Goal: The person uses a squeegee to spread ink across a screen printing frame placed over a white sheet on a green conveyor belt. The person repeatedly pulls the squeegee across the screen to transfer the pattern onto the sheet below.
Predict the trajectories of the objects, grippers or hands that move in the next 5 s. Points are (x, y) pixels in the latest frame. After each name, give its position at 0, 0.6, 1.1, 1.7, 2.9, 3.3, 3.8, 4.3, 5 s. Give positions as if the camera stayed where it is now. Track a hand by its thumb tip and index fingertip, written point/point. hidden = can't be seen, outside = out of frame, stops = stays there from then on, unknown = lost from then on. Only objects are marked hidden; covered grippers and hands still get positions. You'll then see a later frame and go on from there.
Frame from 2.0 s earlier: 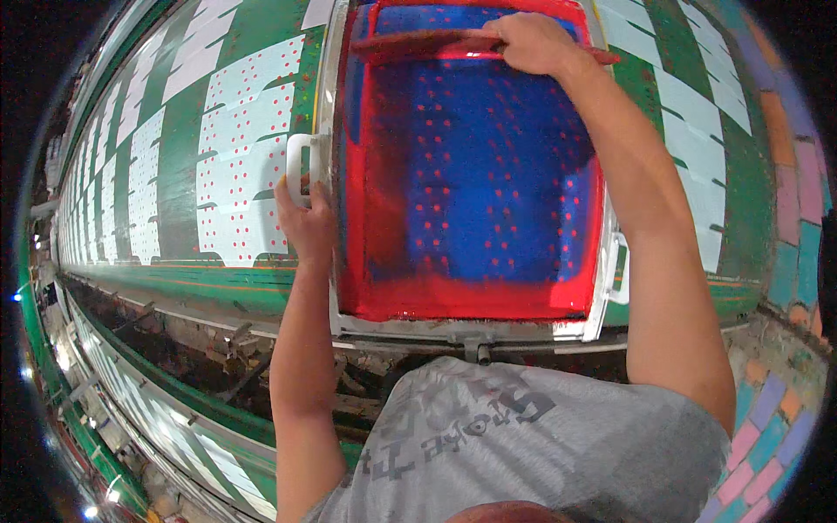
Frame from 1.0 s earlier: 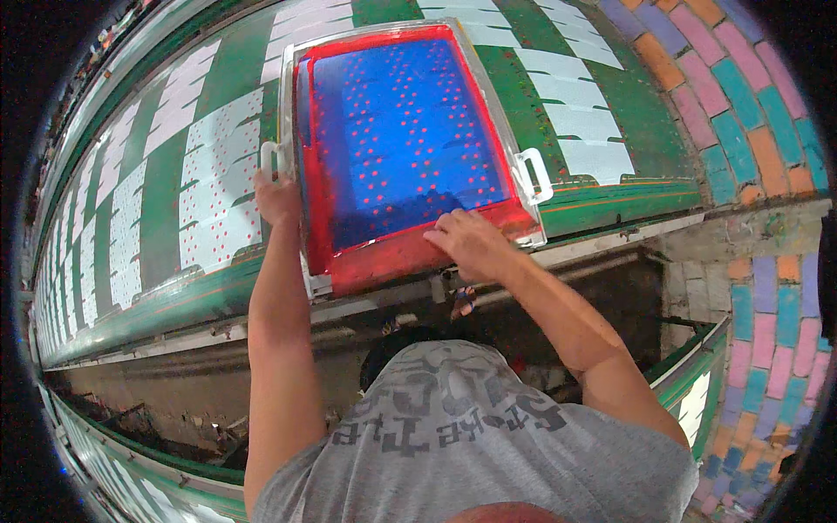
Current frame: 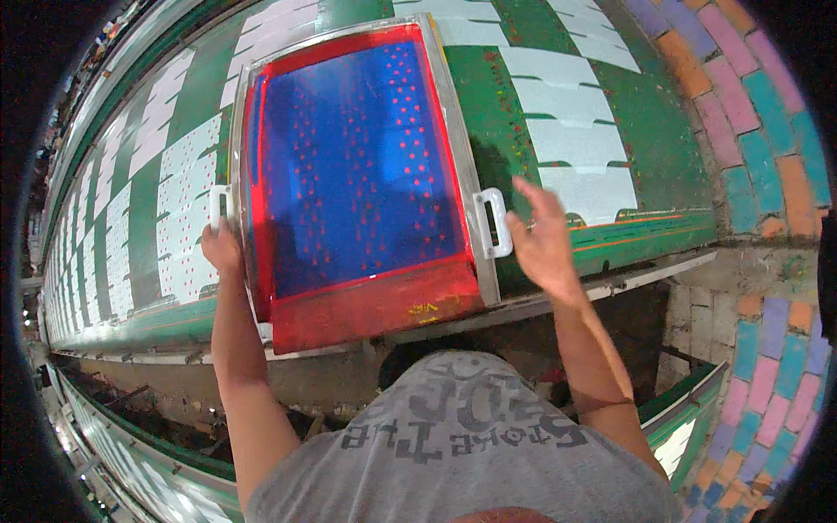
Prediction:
screen printing frame with blue mesh: (356, 173) (364, 162) (480, 132) (575, 140) (558, 142) (565, 150) (564, 154) (553, 144) (541, 138)
red-stained wooden squeegee: (379, 305) (376, 301) (516, 261) (606, 257) (588, 245) (598, 247) (596, 254) (572, 118) (541, 29)
left hand: (223, 217)/(209, 225) (221, 218)/(219, 227) (295, 173)/(294, 177) (429, 154)/(435, 163) (446, 159)/(422, 151) (456, 158)/(436, 144) (451, 161)/(426, 151) (444, 171)/(420, 158) (446, 180)/(419, 170)
right hand: (513, 215)/(518, 181) (490, 228)/(495, 197) (598, 194)/(600, 175) (658, 207)/(655, 195) (625, 258)/(614, 240) (622, 253)/(604, 240) (611, 256)/(599, 241) (570, 123)/(558, 115) (533, 30)/(520, 22)

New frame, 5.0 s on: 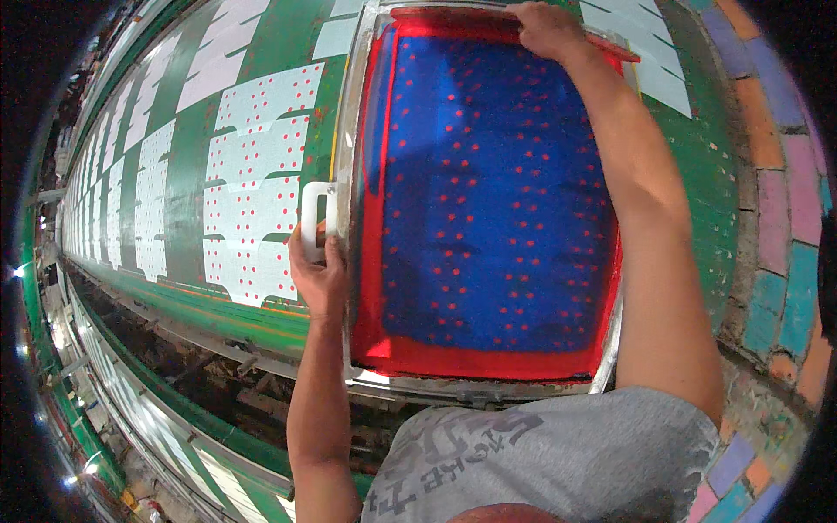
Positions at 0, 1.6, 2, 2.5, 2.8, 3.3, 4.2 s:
screen printing frame with blue mesh: (487, 190) (500, 209) (501, 220) (497, 220) (506, 224) (341, 312) outside
red-stained wooden squeegee: (517, 26) (482, 372) (483, 361) (479, 359) (494, 370) (477, 398) outside
left hand: (331, 237)/(304, 223) (325, 201)/(307, 196) (314, 201)/(306, 210) (323, 202)/(315, 210) (315, 194)/(310, 197) (248, 369)/(241, 364) outside
right hand: (525, 26)/(511, 12) (470, 391)/(479, 362) (607, 328)/(635, 309) (645, 324)/(659, 295) (686, 361)/(700, 319) (698, 266)/(671, 205) outside

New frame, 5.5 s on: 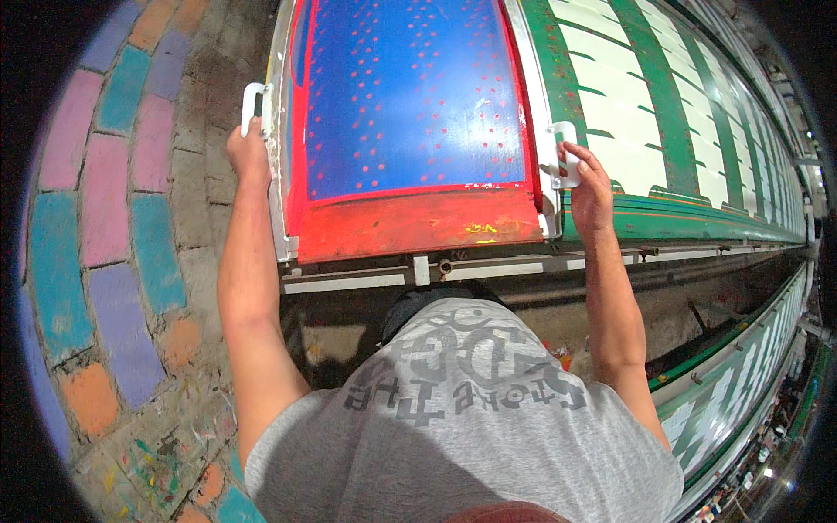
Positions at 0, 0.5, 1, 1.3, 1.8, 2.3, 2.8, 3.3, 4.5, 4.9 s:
screen printing frame with blue mesh: (412, 105) (423, 106) (425, 106) (411, 110) (424, 107) (422, 111) (426, 113) (415, 113) (416, 118) (422, 121)
red-stained wooden squeegee: (418, 225) (424, 236) (430, 235) (425, 233) (417, 219) (428, 228) (425, 217) (418, 67) (417, 23) (432, 122)
left hand: (256, 117)/(261, 124) (257, 130)/(263, 139) (268, 135)/(269, 142) (277, 118)/(270, 120) (297, 104)/(291, 97) (305, 101)/(299, 95) (299, 106)/(293, 98) (289, 119)/(283, 109) (285, 124)/(281, 114) (291, 111)/(283, 106)
right hand: (580, 162)/(566, 144) (576, 179)/(561, 161) (540, 201)/(555, 169) (473, 262)/(457, 234) (450, 221)/(432, 205) (455, 230)/(444, 215) (443, 216)/(429, 195) (424, 63)/(418, 60) (432, 21)/(429, 18) (449, 119)/(434, 112)

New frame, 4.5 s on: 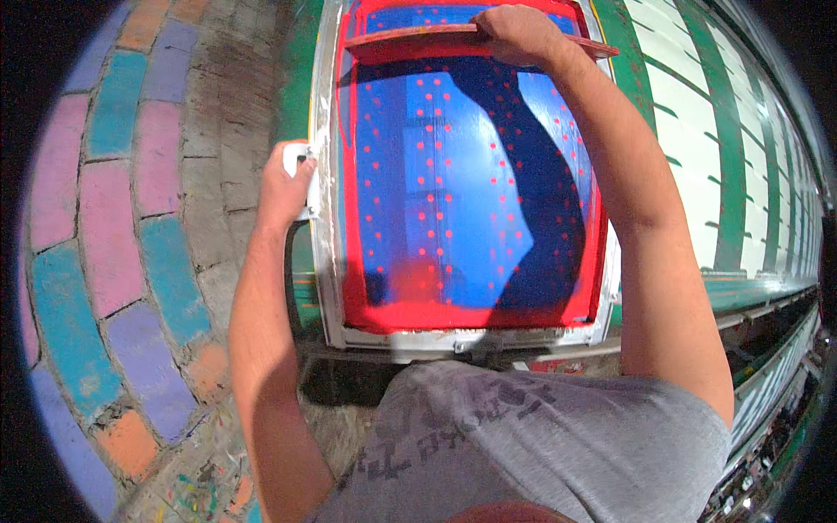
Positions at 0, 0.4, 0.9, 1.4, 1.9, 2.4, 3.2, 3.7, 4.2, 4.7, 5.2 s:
screen printing frame with blue mesh: (468, 163) (474, 165) (484, 156) (469, 136) (492, 164) (519, 161) (690, 197) (687, 201) (667, 189) (679, 198) (674, 197)
red-stained wooden squeegee: (477, 41) (490, 189) (483, 306) (493, 335) (480, 311) (496, 316) (666, 311) (665, 307) (671, 309) (679, 306) (685, 272)
left hand: (311, 162)/(306, 147) (318, 143)/(308, 133) (314, 157)/(309, 159) (288, 161)/(284, 169) (287, 171)/(288, 182) (280, 159)/(285, 167) (552, 169)/(546, 175) (561, 175)/(548, 180) (579, 178)/(553, 161) (590, 182)/(564, 154) (586, 186)/(566, 155)
right hand: (497, 41)/(493, 36) (511, 191)/(495, 177) (494, 312)/(485, 295) (523, 347)/(518, 322) (610, 266)/(617, 239) (642, 276)/(650, 246) (729, 271)/(731, 255) (723, 278)/(734, 261) (690, 324)/(691, 311) (688, 311)/(682, 297) (689, 275)/(686, 259)

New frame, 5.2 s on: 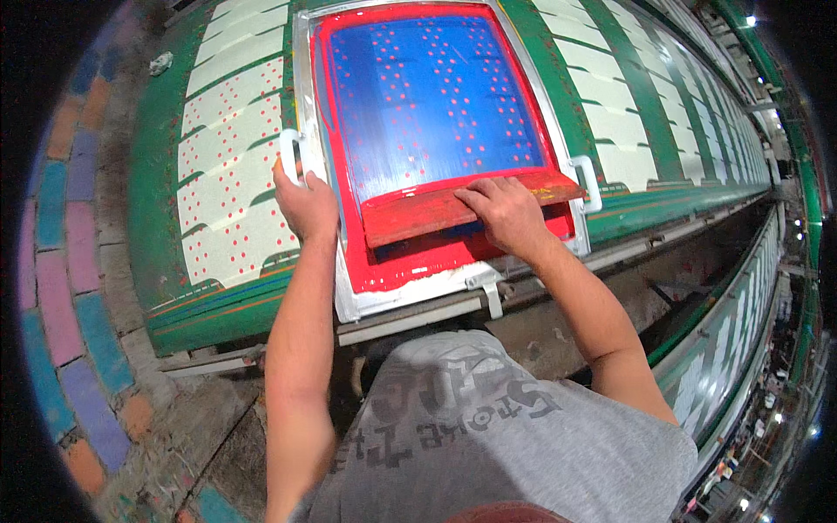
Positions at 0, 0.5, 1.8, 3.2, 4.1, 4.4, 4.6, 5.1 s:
screen printing frame with blue mesh: (434, 137) (429, 135) (438, 143) (457, 138) (503, 122) (576, 119) (604, 121) (620, 126)
red-stained wooden squeegee: (471, 207) (421, 44) (454, 146) (476, 265) (522, 251) (593, 228) (622, 226) (635, 222)
left hand: (309, 174)/(279, 158) (304, 189)/(272, 173) (303, 174)/(276, 158) (274, 173)/(265, 182) (291, 149)/(294, 161) (414, 115)/(412, 124) (479, 116)/(474, 122) (516, 121)/(514, 132)
right hand: (481, 208)/(463, 191) (429, 44)/(413, 36) (468, 144)/(452, 134) (572, 191)/(576, 169) (616, 173)/(614, 154) (646, 167)/(642, 154) (661, 171)/(657, 160) (673, 175)/(668, 167)

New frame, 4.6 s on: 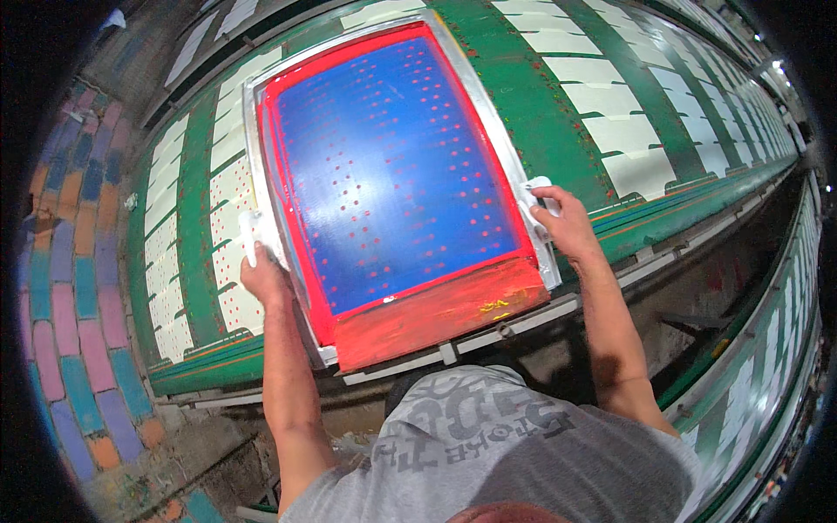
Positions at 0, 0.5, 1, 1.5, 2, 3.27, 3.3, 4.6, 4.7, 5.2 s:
screen printing frame with blue mesh: (395, 183) (436, 173) (437, 182) (430, 185) (420, 185) (424, 183) (423, 182) (436, 183) stops
red-stained wooden squeegee: (445, 315) (482, 302) (480, 301) (477, 297) (483, 289) (392, 69) (393, 68) (472, 256) (478, 276) (487, 299)
left hand: (257, 244)/(262, 245) (290, 233)/(299, 240) (310, 237)/(306, 245) (320, 232)/(304, 232) (330, 228)/(309, 225) (320, 254)/(299, 251) (319, 253)/(299, 250) (319, 231)/(300, 225) (318, 229)/(299, 223) (306, 230)/(291, 226)
right hand: (532, 210)/(533, 193) (574, 205)/(570, 192) (570, 244)/(571, 214) (531, 304)/(505, 287) (508, 294)/(480, 280) (400, 66)/(383, 65) (400, 64)/(383, 63) (483, 250)/(466, 243) (488, 272)/(472, 263) (471, 332)/(468, 296)

